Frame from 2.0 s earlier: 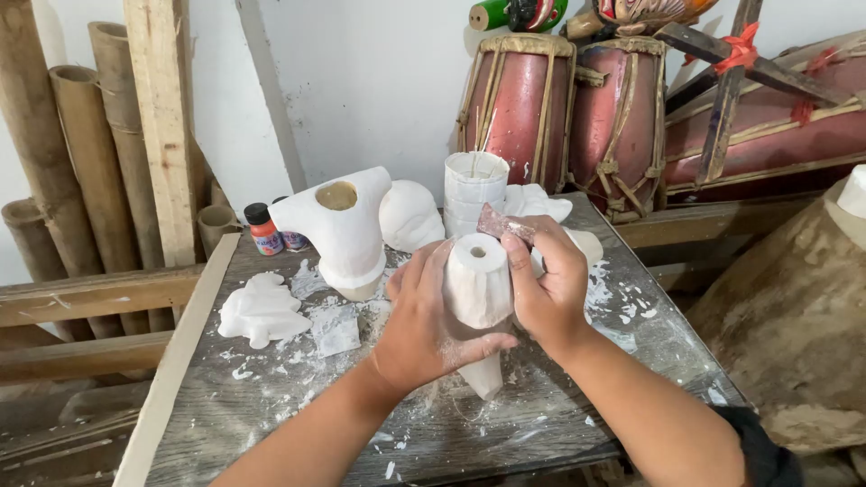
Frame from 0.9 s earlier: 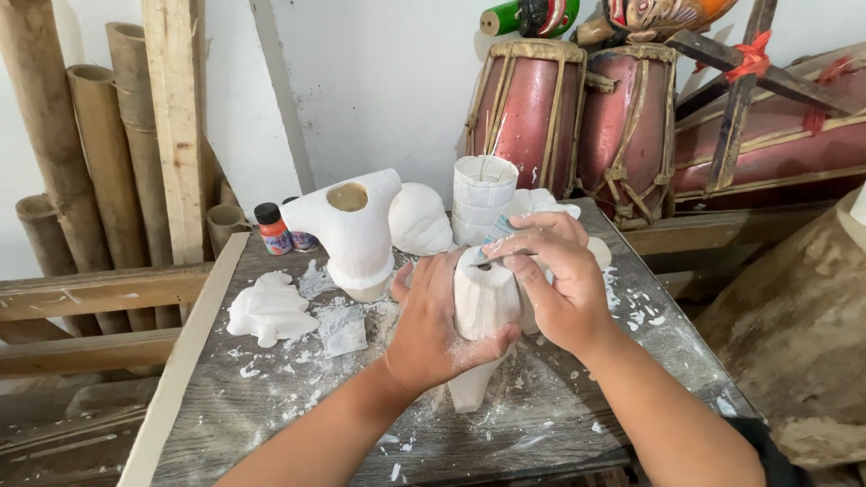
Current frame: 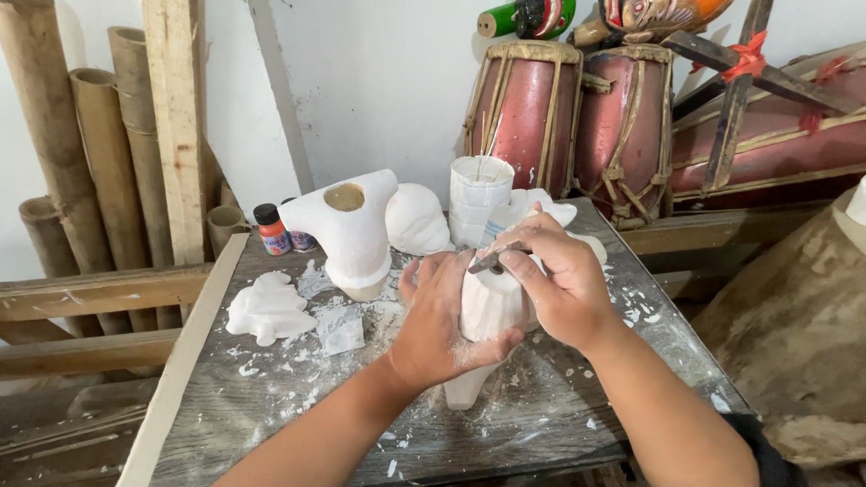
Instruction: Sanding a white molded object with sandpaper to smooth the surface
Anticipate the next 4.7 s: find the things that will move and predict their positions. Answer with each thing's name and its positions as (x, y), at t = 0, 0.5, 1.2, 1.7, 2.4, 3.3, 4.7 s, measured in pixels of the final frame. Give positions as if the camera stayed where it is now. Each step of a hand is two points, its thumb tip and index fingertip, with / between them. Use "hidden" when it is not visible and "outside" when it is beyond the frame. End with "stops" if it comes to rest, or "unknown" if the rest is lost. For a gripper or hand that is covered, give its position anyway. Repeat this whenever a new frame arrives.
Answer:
white molded piece with tapered faceted end: (489, 317) (487, 318) (490, 318) (485, 320) (487, 318) (473, 305) (470, 306)
folded piece of sandpaper: (498, 243) (490, 251) (497, 240) (484, 260) (490, 245) (497, 236) (482, 256)
left hand: (520, 348)/(479, 261) (520, 352)/(481, 268) (528, 352)/(487, 271) (513, 345)/(478, 267) (526, 352)/(483, 265) (506, 342)/(456, 236) (499, 320)/(458, 252)
right hand: (505, 250)/(488, 261) (499, 263)/(473, 266) (507, 244)/(494, 260) (494, 270)/(477, 292) (504, 246)/(493, 263) (509, 244)/(493, 261) (493, 269)/(477, 275)

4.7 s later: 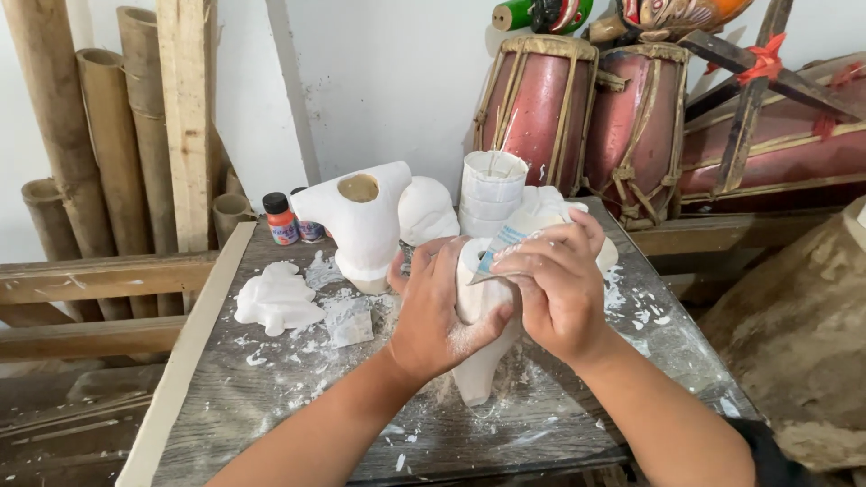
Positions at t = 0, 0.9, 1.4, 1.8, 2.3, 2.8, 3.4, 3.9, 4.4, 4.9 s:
folded piece of sandpaper: (499, 253) (497, 251) (498, 261) (498, 249) (492, 262) (516, 237) (508, 241) (499, 250) (494, 267) (497, 259)
left hand: (515, 318)/(473, 249) (514, 320)/(477, 243) (514, 331)/(481, 251) (515, 328)/(479, 251) (511, 327)/(480, 254) (515, 330)/(481, 252) (518, 331)/(485, 252) stops
right hand: (511, 267)/(493, 273) (506, 261)/(493, 271) (506, 283)/(488, 290) (514, 253)/(503, 261) (501, 284)/(487, 292) (523, 248)/(515, 255) (520, 252)/(506, 262) (523, 254)/(509, 269) (506, 286)/(494, 298) (518, 272)/(508, 283)

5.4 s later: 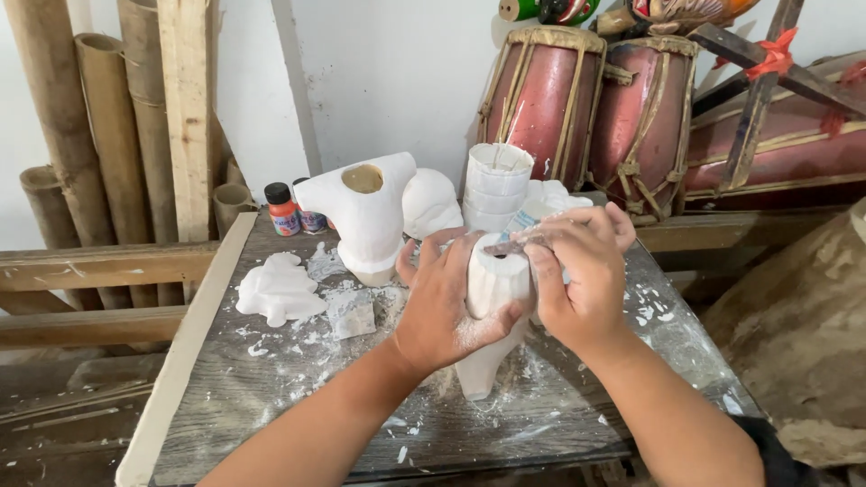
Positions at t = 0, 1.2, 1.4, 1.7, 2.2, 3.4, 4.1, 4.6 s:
folded piece of sandpaper: (518, 233) (521, 231) (507, 244) (509, 243) (499, 261) (500, 255) (515, 228) (503, 259)
right hand: (530, 241)/(525, 257) (535, 243)/(527, 255) (522, 257)/(512, 270) (526, 253)/(516, 264) (512, 281)/(502, 294) (514, 273)/(506, 284) (527, 236)/(521, 250) (518, 272)/(506, 294)

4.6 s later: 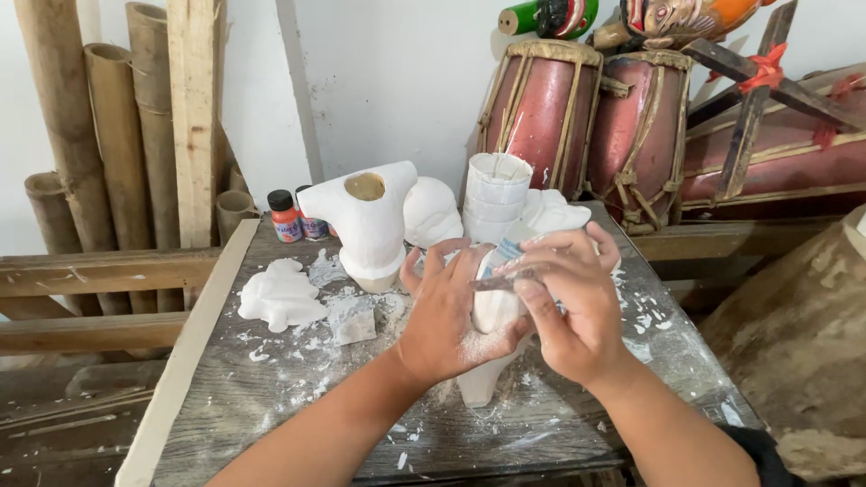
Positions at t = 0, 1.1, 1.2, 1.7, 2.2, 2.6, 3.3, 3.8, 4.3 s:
folded piece of sandpaper: (502, 266) (574, 226) (559, 227) (518, 232) (514, 233) stops
left hand: (526, 338)/(499, 257) (529, 339)/(499, 251) (524, 326)/(489, 248) (505, 319)/(484, 237) (508, 306)/(469, 230) (507, 310)/(494, 258) (508, 312)/(481, 241) (501, 312)/(492, 264) (500, 324)/(501, 289)
right hand: (517, 279)/(505, 301) (598, 237)/(563, 259) (578, 233)/(543, 243) (530, 234)/(525, 270) (523, 234)/(511, 261) (522, 235)/(505, 254) (522, 236)/(507, 261) (521, 238)/(513, 269) (518, 241)/(513, 275)

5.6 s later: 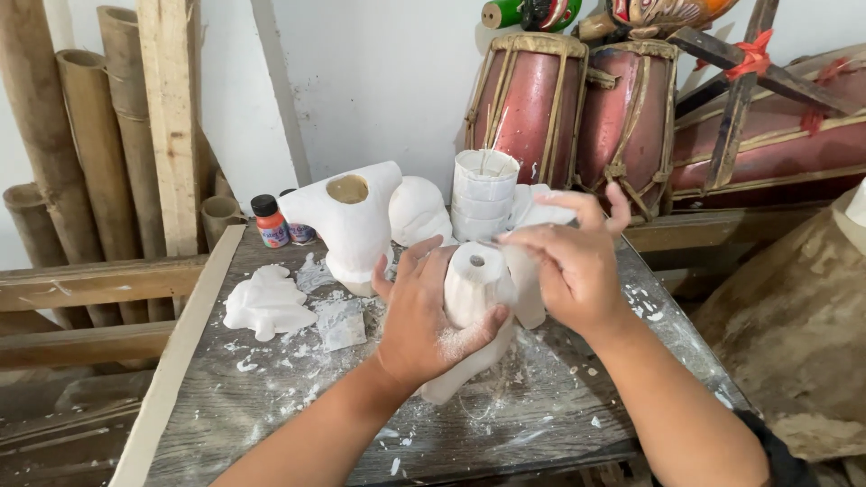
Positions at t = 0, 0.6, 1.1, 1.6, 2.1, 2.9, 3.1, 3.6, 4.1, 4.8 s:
folded piece of sandpaper: (517, 241) (477, 256) (468, 268) (473, 254) (477, 270) (486, 253) (500, 249) (488, 257) (478, 264) (497, 248)
left hand: (510, 326)/(471, 258) (500, 328)/(470, 254) (512, 325)/(468, 270) (510, 326)/(472, 263) (515, 321)/(470, 277) (518, 333)/(475, 268) (526, 341)/(481, 273) (521, 338)/(474, 283) (516, 340)/(469, 275) (524, 333)/(475, 268)
right hand: (537, 234)/(508, 257) (481, 315)/(462, 288) (491, 284)/(468, 284) (502, 275)/(475, 272) (509, 279)/(475, 277) (505, 273)/(489, 266) (514, 250)/(495, 256) (502, 265)/(479, 267) (499, 281)/(482, 282) (503, 253)/(486, 252)

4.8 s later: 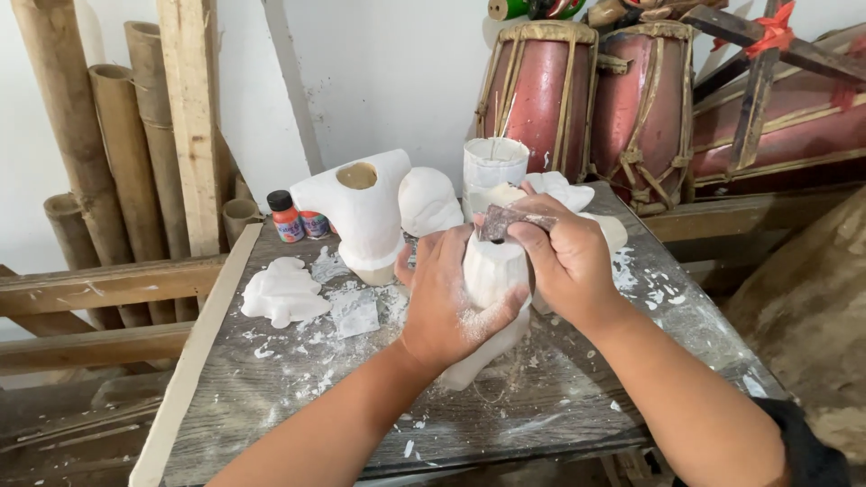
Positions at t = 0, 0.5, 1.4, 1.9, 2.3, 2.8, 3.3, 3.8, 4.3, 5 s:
folded piece of sandpaper: (502, 216) (473, 207) (498, 209) (483, 222) (483, 213) (473, 222) (475, 224) (477, 221) (479, 217) (534, 186)
left hand: (533, 305)/(482, 243) (527, 304)/(476, 249) (543, 296)/(491, 234) (533, 292)/(492, 243) (533, 286)/(485, 245) (527, 295)/(482, 250) (536, 299)/(498, 250) (536, 291)/(490, 248) (536, 285)/(487, 245) (531, 298)/(481, 247)
right hand: (509, 220)/(492, 223) (470, 208)/(459, 216) (504, 215)/(487, 227) (501, 248)/(481, 250) (500, 219)/(488, 221) (494, 239)/(472, 244) (503, 230)/(495, 265) (503, 227)/(477, 234) (501, 231)/(480, 243) (544, 198)/(544, 197)

